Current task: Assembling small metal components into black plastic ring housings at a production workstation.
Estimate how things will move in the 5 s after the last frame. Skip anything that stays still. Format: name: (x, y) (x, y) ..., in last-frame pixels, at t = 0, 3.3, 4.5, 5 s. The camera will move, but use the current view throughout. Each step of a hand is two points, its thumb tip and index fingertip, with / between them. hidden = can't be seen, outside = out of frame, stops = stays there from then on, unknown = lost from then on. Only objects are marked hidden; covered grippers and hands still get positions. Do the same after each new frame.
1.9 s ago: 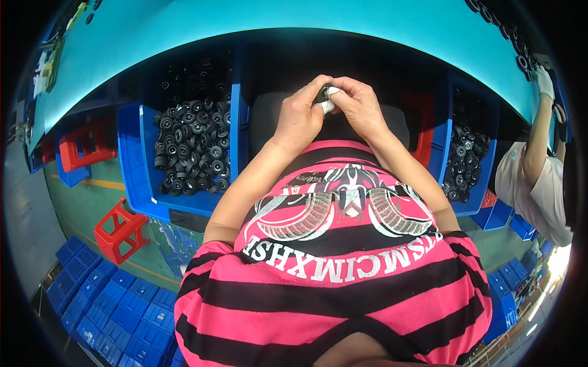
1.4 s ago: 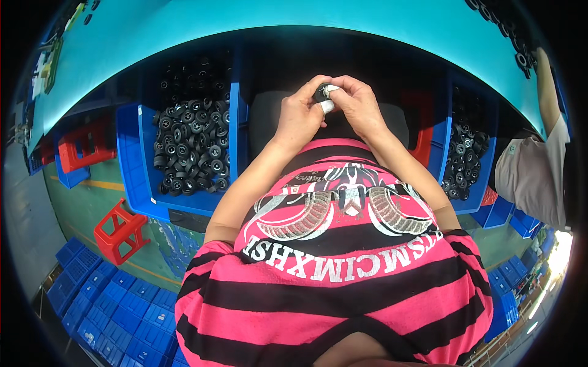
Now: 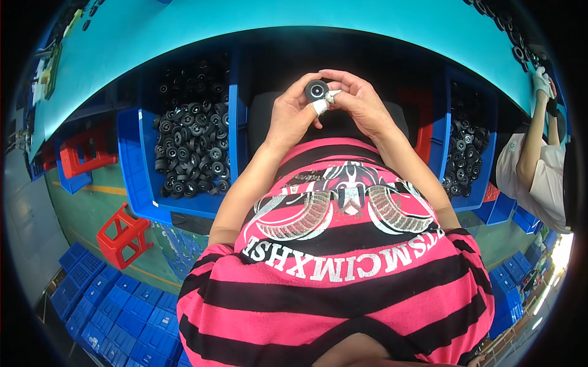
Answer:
right hand: (330, 95)/(321, 77) outside outside unknown

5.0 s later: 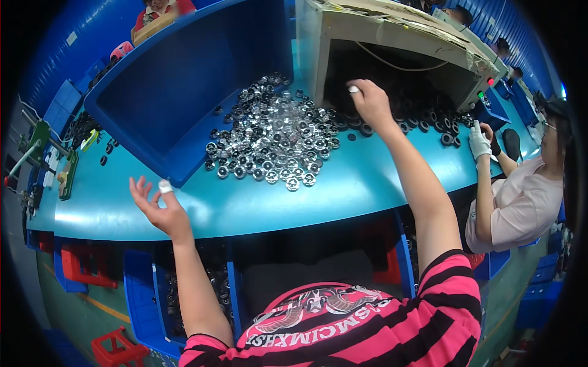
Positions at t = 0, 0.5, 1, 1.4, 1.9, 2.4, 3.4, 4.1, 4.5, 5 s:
black plastic ring: hidden hidden (317, 140) (299, 228) (299, 236) (294, 241) (298, 252) (297, 247) (291, 247) (295, 250)
shiny metal hub: hidden hidden hidden hidden (336, 140) (322, 210) (312, 254) (301, 250) (291, 248) (296, 252)
left hand: (168, 182)/(138, 177) (304, 241)/(309, 226) (299, 236)/(300, 218) (277, 220)/(304, 209) (276, 225)/(304, 217) (273, 234)/(296, 226) (284, 248)/(297, 236) (295, 251)/(298, 238) (293, 249)/(295, 237) (297, 250)/(298, 241)
right hand: (352, 89)/(350, 84) (336, 105)/(344, 95) (323, 154)/(327, 135) (326, 203)/(320, 186) (336, 147)/(336, 134) (325, 222)/(322, 202) (314, 260)/(309, 247) (311, 254)/(306, 244) (313, 253)/(310, 238) (304, 260)/(300, 246)

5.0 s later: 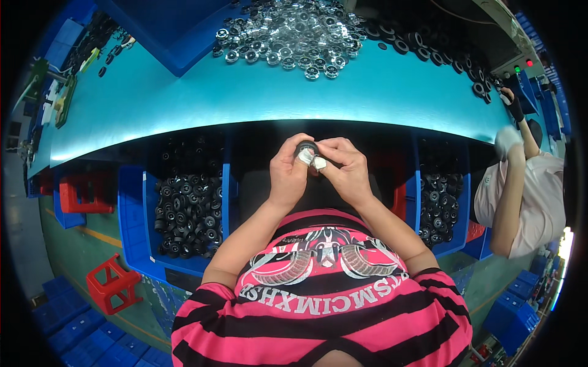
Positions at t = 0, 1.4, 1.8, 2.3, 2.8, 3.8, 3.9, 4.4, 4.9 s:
black plastic ring: (307, 150) (319, 147) (313, 146) (281, 151) hidden hidden hidden hidden hidden
shiny metal hub: (308, 152) (319, 148) (313, 146) (281, 151) hidden hidden hidden hidden hidden
black plastic ring: hidden hidden hidden hidden (380, 37) (307, 145) (306, 145) (305, 146) (308, 155)
shiny metal hub: hidden hidden hidden hidden hidden (359, 49) (362, 50) (349, 120) (335, 152)
left hand: (309, 151)/(312, 140) (315, 160)/(319, 133) (319, 158)/(315, 132) (287, 163)/(276, 136) (203, 181)/(193, 162) (281, 135)/(311, 128) (281, 134)/(311, 128) (292, 145)/(305, 129) (319, 166)/(309, 140)
right hand: (315, 163)/(314, 146) (322, 152)/(317, 138) (325, 148)/(316, 137) (361, 128)/(353, 116) (378, 44)/(378, 34) (355, 56)/(355, 40) (360, 56)/(361, 42) (349, 131)/(346, 107) (334, 163)/(331, 144)

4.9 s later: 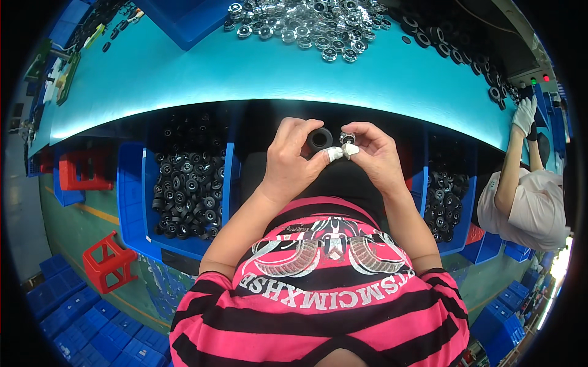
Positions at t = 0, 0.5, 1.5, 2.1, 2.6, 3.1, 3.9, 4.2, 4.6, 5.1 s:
shiny metal hub: (347, 139) (342, 141) (340, 135) (345, 139) (346, 138) (333, 142) (319, 140) (317, 140) stops
left hand: (330, 152)/(322, 123) (329, 153)/(324, 121) (326, 149)/(323, 123) (301, 133)/(328, 122) (300, 134)/(326, 120) (315, 143)/(329, 122) (318, 141)/(326, 125) stops
right hand: (346, 150)/(344, 130) (340, 152)/(338, 130) (342, 148)/(339, 121) (341, 151)/(346, 126) (342, 151)/(347, 128) (336, 149)/(335, 131) (327, 146)/(327, 131) (326, 145)/(325, 134) (323, 146)/(324, 135) (322, 148)/(321, 138)

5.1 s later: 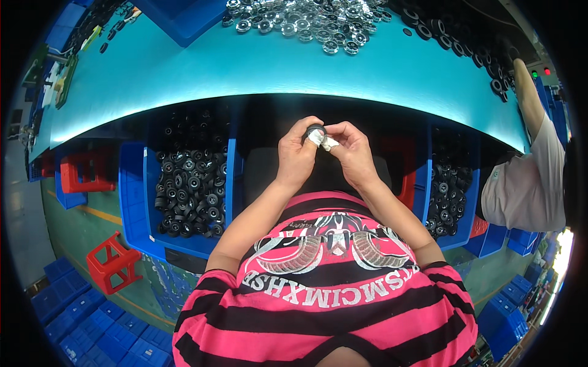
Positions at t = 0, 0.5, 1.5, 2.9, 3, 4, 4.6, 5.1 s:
black plastic ring: hidden hidden hidden (345, 98) (335, 114) (318, 131) (310, 127) (309, 128)
shiny metal hub: hidden hidden hidden hidden hidden (373, 49) (347, 120) (338, 131)
left hand: (318, 132)/(320, 121) (313, 130)/(320, 121) (316, 142)/(321, 119) (306, 126)/(321, 106) (311, 115)/(331, 98) (295, 129)/(315, 117) (284, 118)/(311, 121) (283, 119)/(309, 122)
right hand: (325, 142)/(324, 132) (324, 140)/(323, 128) (326, 134)/(321, 127) (360, 104)/(361, 73) (346, 130)/(342, 99) (369, 54)/(370, 43) (347, 135)/(341, 107) (337, 143)/(332, 117)

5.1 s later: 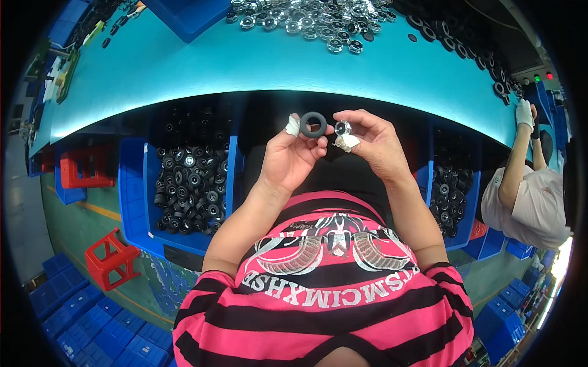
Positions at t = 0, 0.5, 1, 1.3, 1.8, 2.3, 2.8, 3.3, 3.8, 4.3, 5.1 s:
shiny metal hub: (342, 128) (339, 130) (339, 129) (336, 131) (335, 127) (328, 135) (334, 136) (336, 123) (326, 133) (313, 135) (311, 135)
left hand: (287, 116)/(313, 119) (288, 119)/(307, 107) (284, 116)/(310, 119) (282, 116)/(310, 120) (282, 119)/(309, 121) (301, 132)/(307, 127) (315, 133)/(321, 128) (301, 132)/(310, 124) (312, 133)/(321, 118) (313, 134)/(317, 119) (311, 130)/(312, 115)
right hand: (341, 141)/(336, 115) (338, 144)/(333, 119) (337, 142)/(339, 118) (333, 141)/(336, 122) (333, 139)/(334, 118) (323, 145)/(318, 129) (324, 147)/(328, 138) (334, 136)/(331, 114) (323, 145)/(326, 125) (320, 148)/(317, 127) (322, 147)/(312, 124)

